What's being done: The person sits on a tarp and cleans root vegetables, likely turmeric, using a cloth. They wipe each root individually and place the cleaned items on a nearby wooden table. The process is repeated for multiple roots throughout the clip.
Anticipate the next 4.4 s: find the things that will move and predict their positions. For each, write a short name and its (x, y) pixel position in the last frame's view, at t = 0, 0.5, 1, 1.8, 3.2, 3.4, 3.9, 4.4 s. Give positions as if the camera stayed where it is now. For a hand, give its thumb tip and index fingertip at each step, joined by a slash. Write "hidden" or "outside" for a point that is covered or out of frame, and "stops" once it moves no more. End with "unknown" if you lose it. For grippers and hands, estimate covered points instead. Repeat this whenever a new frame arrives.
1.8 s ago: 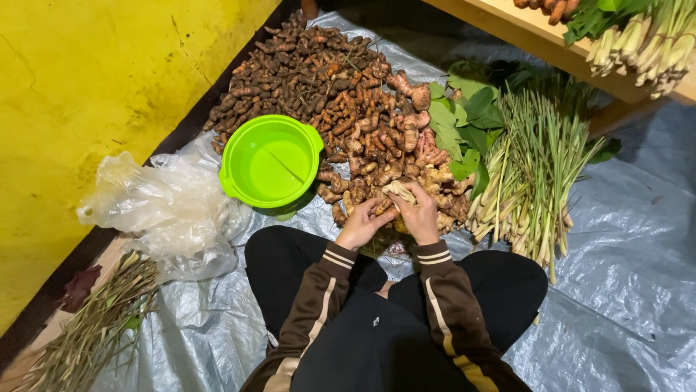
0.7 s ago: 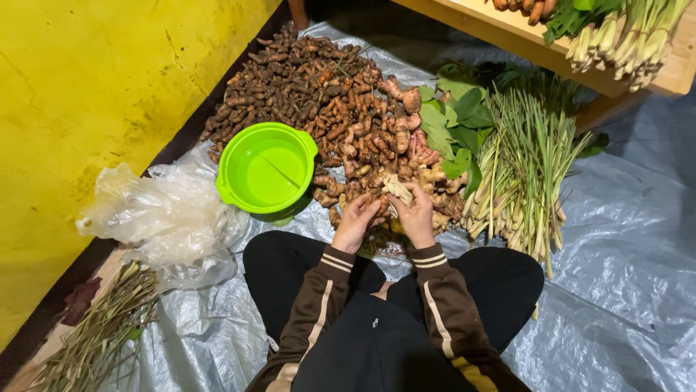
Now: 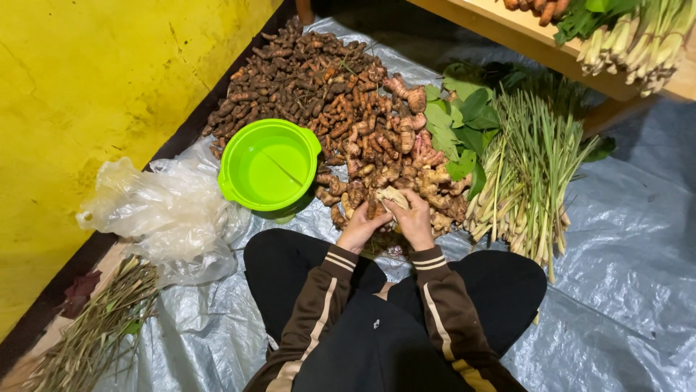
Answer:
beige wiping cloth: (391, 198) (403, 199) (411, 196) (409, 193) (402, 177) (404, 168) (402, 190) (394, 199)
small turmeric root: (373, 207) (353, 190) hidden hidden hidden hidden hidden hidden
orange-brown turmeric root: hidden hidden hidden hidden (358, 129) (384, 171) (387, 204) (381, 217)
left hand: (382, 215)/(376, 204) (372, 196)/(363, 189) (357, 157)/(354, 147) (346, 136)/(337, 132) (368, 132)/(362, 128) (384, 172)/(382, 166) (388, 209)/(381, 199) (381, 206)/(374, 214)
right hand: (384, 200)/(390, 192) (409, 182)/(410, 181) (420, 180)/(421, 181) (417, 177)/(417, 178) (413, 165)/(414, 160) (409, 163)/(414, 153) (397, 185)/(401, 181) (392, 204)/(399, 197)

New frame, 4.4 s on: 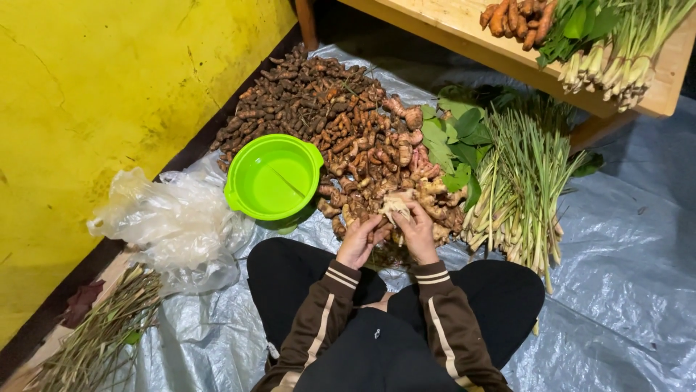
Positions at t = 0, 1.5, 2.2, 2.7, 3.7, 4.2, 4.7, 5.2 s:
beige wiping cloth: (395, 207) (395, 205) (390, 203) (398, 210) (387, 211) (397, 207) (393, 190) (392, 194)
orange-brown turmeric root: (382, 223) (380, 221) (377, 221) (386, 217) (373, 221) (355, 207) (353, 189) (351, 172)
left hand: (382, 213)/(375, 221) (383, 221)/(382, 215) (382, 217)/(375, 209) (381, 218)/(384, 216) (378, 212)/(381, 210) (375, 211)/(365, 206) (352, 148)/(341, 145) (341, 154)/(331, 141)
right hand: (393, 211)/(399, 205) (400, 204)/(404, 201) (388, 213)/(395, 210) (403, 204)/(407, 202) (376, 214)/(385, 207) (398, 198)/(403, 195) (393, 185)/(395, 178) (391, 190)/(392, 184)

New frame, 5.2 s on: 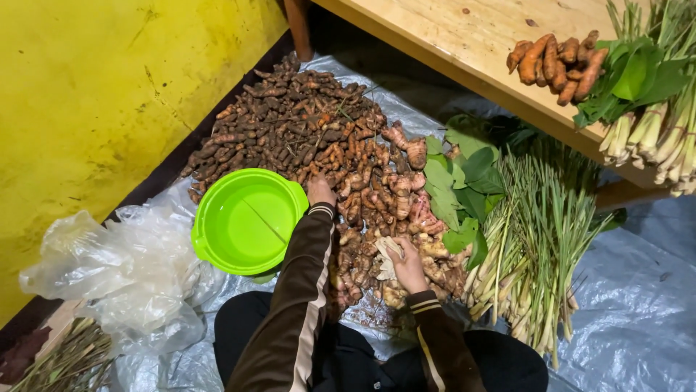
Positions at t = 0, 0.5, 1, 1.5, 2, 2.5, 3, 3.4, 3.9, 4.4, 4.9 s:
beige wiping cloth: (388, 255) (398, 247) (389, 255) (413, 265) (413, 264) (403, 262) (395, 265) (392, 267) (395, 262) stops
orange-brown turmeric root: (342, 227) (340, 208) (362, 279) (371, 299) (364, 295) (366, 295) (360, 290) (362, 287) (368, 282) (430, 198) (450, 178)
long orange turmeric root: (320, 177) (359, 191) (377, 275) (399, 298) (393, 290) (394, 285) (384, 293) (378, 301) (379, 278) (421, 198) (436, 180)
left hand: (333, 190)/(322, 174) (359, 215)/(343, 204) (384, 298)/(366, 277) (397, 327)/(380, 298) (384, 311)/(378, 302) (396, 316)/(387, 294) (379, 296)/(380, 290) (377, 292)/(371, 306) (375, 267)/(372, 273) (423, 207)/(420, 191) (448, 184)/(436, 165)
right hand: (387, 250)/(388, 243) (416, 240)/(416, 230) (391, 270)/(395, 261) (427, 274)/(429, 265) (426, 279)/(426, 274) (410, 278)/(420, 272) (394, 287)/(407, 279) (391, 287)/(398, 272) (393, 286)/(395, 265) (435, 222)/(451, 203) (450, 194)/(471, 177)

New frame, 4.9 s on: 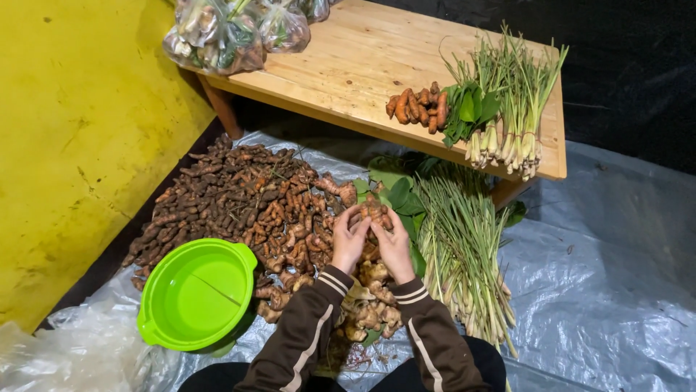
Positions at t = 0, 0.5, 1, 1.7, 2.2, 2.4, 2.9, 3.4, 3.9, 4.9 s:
beige wiping cloth: (358, 298) (358, 298) (358, 298) (358, 298) (358, 298) (358, 298) (358, 298) (358, 298) (346, 309) (362, 305)
orange-brown turmeric root: (374, 210) (398, 180) (447, 100) (442, 109) stops
long orange turmeric root: (364, 215) (362, 208) (375, 177) (379, 157) (418, 89) (422, 91) (427, 94) stops
left hand: (370, 215)/(358, 201) (360, 193)/(355, 191) (372, 161)/(373, 157) (382, 163)/(377, 149) (380, 181)/(377, 160) (376, 191)/(377, 179) (357, 220)/(357, 209) (329, 240)/(329, 229) (326, 321)/(320, 307) (344, 304)/(341, 303)
right hand: (373, 222)/(388, 205) (397, 186)/(406, 171) (443, 105)/(462, 90) (380, 163)/(384, 143) (418, 96)/(422, 81) (427, 102)/(420, 82) (425, 109)/(420, 95) (370, 201)/(365, 205) (355, 304)/(355, 300) (386, 337)/(384, 328)

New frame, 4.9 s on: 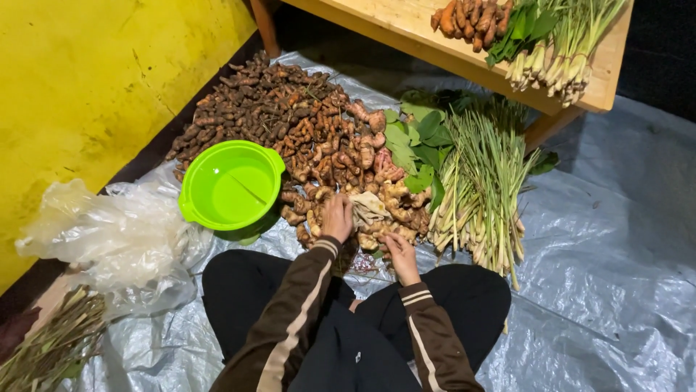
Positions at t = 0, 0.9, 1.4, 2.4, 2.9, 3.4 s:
beige wiping cloth: (369, 208) (400, 235) (382, 219) (351, 222) (382, 215) (404, 197)
pale knobby ginger root: (393, 196) (382, 197) (361, 232) (384, 226) (357, 222) (351, 221)
left hand: (352, 204)/(349, 203) (382, 207)/(378, 195) (364, 248)/(349, 241) (373, 226)/(382, 236) (351, 216)/(355, 214) (345, 221)/(343, 215)
right hand: (387, 236)/(385, 230) (418, 235)/(408, 228) (371, 241)/(381, 226) (383, 224)/(376, 217) (395, 209)/(388, 216) (396, 195)/(413, 181)

